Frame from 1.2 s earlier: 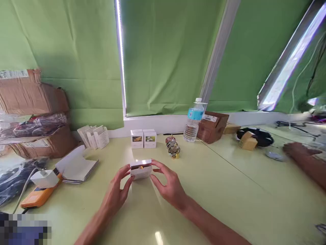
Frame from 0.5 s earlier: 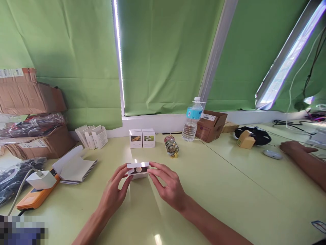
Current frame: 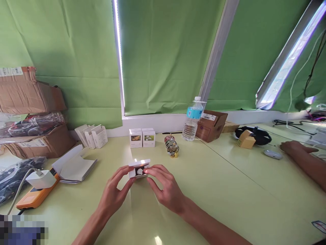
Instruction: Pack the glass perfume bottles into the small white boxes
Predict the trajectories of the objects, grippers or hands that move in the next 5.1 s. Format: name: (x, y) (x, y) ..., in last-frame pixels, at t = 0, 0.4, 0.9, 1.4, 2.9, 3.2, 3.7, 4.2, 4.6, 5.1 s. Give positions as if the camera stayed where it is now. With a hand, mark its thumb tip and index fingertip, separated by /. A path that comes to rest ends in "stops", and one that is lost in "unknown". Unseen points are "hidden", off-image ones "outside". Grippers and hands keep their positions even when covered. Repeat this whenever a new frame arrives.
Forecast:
small white perfume box: (139, 171) (143, 173) (139, 178) (142, 176) (145, 193) (142, 190) (144, 182) (142, 175) (136, 148) (135, 142)
left hand: (133, 179)/(135, 170) (137, 180)/(139, 173) (133, 175)/(135, 173) (134, 180)/(139, 174) (139, 187)/(144, 182) (136, 187)/(141, 185) (144, 191)/(142, 169) (128, 171)/(133, 172) (126, 170)/(127, 175) (126, 170)/(127, 176)
right hand: (150, 180)/(144, 172) (151, 175)/(151, 162) (149, 183)/(143, 174) (152, 178)/(142, 174) (148, 190)/(142, 182) (148, 183)/(143, 172) (149, 192)/(141, 172) (147, 177)/(142, 161) (137, 150)/(134, 140) (137, 142)/(134, 134)

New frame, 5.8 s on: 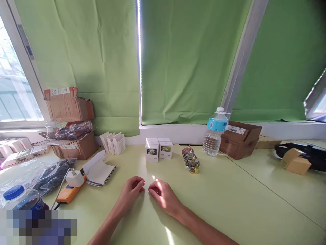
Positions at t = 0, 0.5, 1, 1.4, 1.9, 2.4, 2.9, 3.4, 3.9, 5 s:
small white perfume box: (119, 144) (118, 143) (121, 142) (136, 157) (156, 177) (157, 179) (158, 179) (158, 179) (158, 182) (164, 191)
folded white paper insert: hidden hidden hidden hidden (95, 166) (97, 163) (121, 170) (166, 182) (180, 164) (174, 173)
left hand: (145, 181)/(145, 185) (126, 154)/(125, 149) (128, 148)/(125, 144) (138, 161)/(137, 163) (139, 179)/(142, 173) (104, 170)/(100, 169) (108, 163)/(103, 158) (168, 234)/(173, 206) (156, 180)/(155, 166) (156, 189)/(155, 180)
right hand: (151, 189)/(150, 192) (151, 191)/(149, 194) (151, 188)/(150, 192) (154, 182)/(152, 175) (158, 184)/(158, 177) (167, 176)/(164, 165) (159, 196)/(160, 197) (165, 180)/(164, 185) (183, 161)/(181, 162) (174, 173)/(173, 162)

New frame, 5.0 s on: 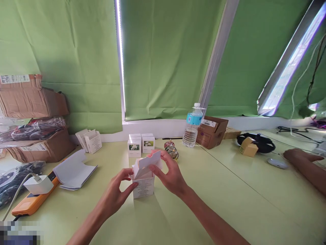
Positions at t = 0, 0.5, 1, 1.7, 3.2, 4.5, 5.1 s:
small white perfume box: (143, 184) (143, 185) (143, 184) (142, 181) (132, 169) stops
folded white paper insert: (147, 166) (142, 168) (140, 169) (140, 170) hidden hidden hidden
round glass perfume bottle: (173, 154) (173, 154) (173, 154) (173, 154) (161, 178) (144, 191) (142, 192)
gold perfume cap: (176, 162) (176, 162) (176, 162) (176, 162) hidden (161, 201) (158, 189)
left hand: (135, 184)/(135, 175) (135, 184)/(134, 169) (136, 184)/(133, 167) (136, 187)/(133, 168) (131, 179)/(129, 171) (141, 195)/(141, 187) (140, 194)/(141, 187)
right hand: (151, 166)/(151, 155) (152, 164)/(150, 157) (153, 165)/(150, 165) (146, 176)/(141, 176) (159, 182)/(163, 167) (156, 201)/(155, 201) (150, 184)/(146, 184)

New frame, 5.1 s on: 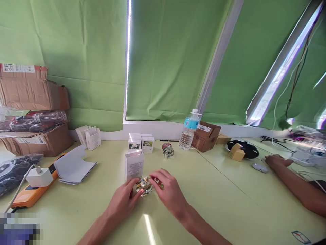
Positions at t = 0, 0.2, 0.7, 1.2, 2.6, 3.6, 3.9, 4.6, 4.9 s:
gold perfume cap: (159, 184) hidden hidden hidden hidden hidden (162, 187) (147, 176) (145, 179)
right hand: (152, 180)/(148, 179) (147, 176)/(144, 176) (146, 177)/(145, 184) (146, 177)/(145, 186) (146, 177)/(146, 188) (157, 172)/(153, 168) (163, 190)/(160, 190) (148, 180)/(143, 172) (147, 185)/(142, 172)

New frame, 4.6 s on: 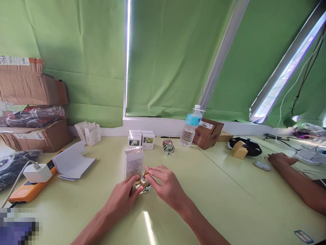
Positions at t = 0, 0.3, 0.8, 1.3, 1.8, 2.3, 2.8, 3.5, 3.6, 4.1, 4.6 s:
small white perfume box: (134, 163) (134, 163) (135, 163) (140, 165) (141, 172) (144, 177) (144, 180) (144, 176) (145, 176) (144, 178) (144, 180)
round glass perfume bottle: (143, 185) (143, 184) (144, 185) (148, 177) (151, 173) (147, 181) (144, 182) (144, 177) (144, 176) hidden hidden
gold perfume cap: (146, 174) (145, 176) (145, 176) (160, 176) (165, 178) (154, 183) (150, 186) (146, 177) (146, 175) hidden hidden
left hand: (140, 187)/(142, 180) (140, 186)/(142, 180) (129, 166)/(127, 155) (134, 171)/(140, 162) (134, 181)/(143, 179) (136, 184)/(143, 173) (134, 185)/(143, 174) (134, 186)/(140, 174) (134, 185)/(140, 174) (138, 175)/(134, 167) (136, 180)/(141, 170)
right hand: (148, 177)/(142, 169) (147, 183)/(142, 169) (146, 188)/(146, 185) (153, 182)/(152, 173) (162, 178)/(158, 169) (155, 185)/(148, 176) (152, 187)/(143, 179) (154, 186)/(148, 178) (157, 183)/(150, 175) (154, 179)/(148, 171) (156, 179)/(149, 170)

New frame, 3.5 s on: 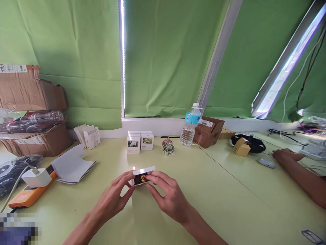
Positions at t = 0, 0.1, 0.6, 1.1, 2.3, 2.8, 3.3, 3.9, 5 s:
small white perfume box: (142, 178) (142, 177) (142, 179) (141, 181) (145, 183) (147, 148) stops
small white perfume box: (93, 138) (93, 138) (93, 138) (93, 138) (93, 138) (93, 138) (93, 138) (93, 138) (106, 138)
left hand: (132, 188)/(137, 175) (132, 187)/(138, 175) (135, 177)/(131, 169) (133, 182)/(139, 171) (132, 177)/(133, 179) (134, 181)/(133, 191) (132, 179)/(133, 186) (106, 158)/(106, 152) (107, 142)/(108, 144)
right hand: (151, 187)/(144, 180) (154, 184)/(147, 177) (152, 181)/(145, 173) (153, 180)/(146, 171) (150, 184)/(141, 167) (149, 149)/(144, 140) (138, 158)/(137, 154) (130, 183)/(134, 190) (130, 180)/(135, 188)

